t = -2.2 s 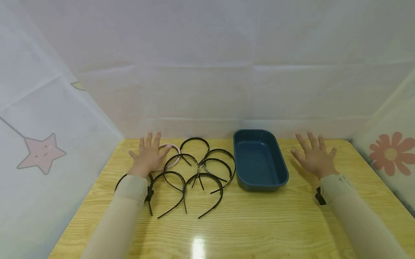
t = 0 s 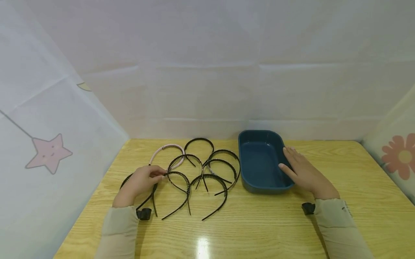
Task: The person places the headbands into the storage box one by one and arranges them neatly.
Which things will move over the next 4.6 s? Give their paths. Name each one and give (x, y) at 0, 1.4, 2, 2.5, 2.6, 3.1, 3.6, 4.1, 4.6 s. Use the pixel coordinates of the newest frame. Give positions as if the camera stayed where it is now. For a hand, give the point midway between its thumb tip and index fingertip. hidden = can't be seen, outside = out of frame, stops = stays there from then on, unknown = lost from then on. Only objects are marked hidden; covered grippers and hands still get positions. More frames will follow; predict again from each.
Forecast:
black toothed headband: (172, 191) (200, 177) (219, 167) (239, 160) (243, 160) (257, 160) (261, 162) (262, 167) (262, 171)
left hand: (160, 175) (180, 167) (198, 158) (218, 151) (222, 151) (237, 152) (245, 153) (248, 153) (245, 154)

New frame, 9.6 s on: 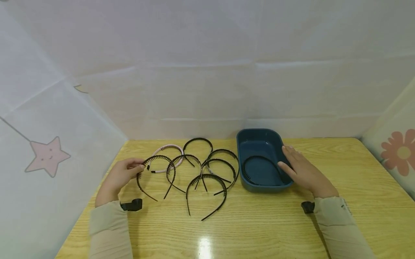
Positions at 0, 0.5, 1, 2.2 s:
black toothed headband: (156, 176) (170, 170) (181, 166) (213, 166)
left hand: (140, 163) (151, 158) (160, 155) (190, 158)

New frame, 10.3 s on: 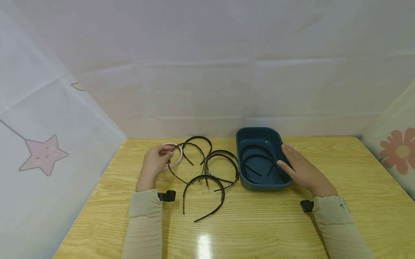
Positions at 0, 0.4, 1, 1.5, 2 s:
dark decorated toothed headband: (187, 163) (188, 158) (198, 155) (209, 153) (226, 155)
left hand: (167, 150) (167, 146) (177, 144) (188, 144) (202, 146)

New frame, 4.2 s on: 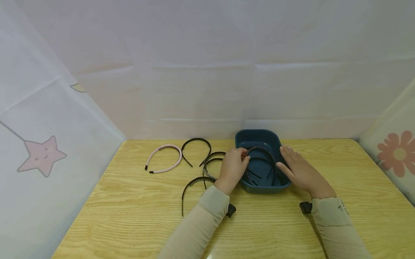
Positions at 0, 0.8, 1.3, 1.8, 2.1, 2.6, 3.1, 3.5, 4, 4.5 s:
left hand: (244, 155) (242, 156) (217, 151) (181, 146) (163, 143) (152, 146) (149, 153) (146, 158) stops

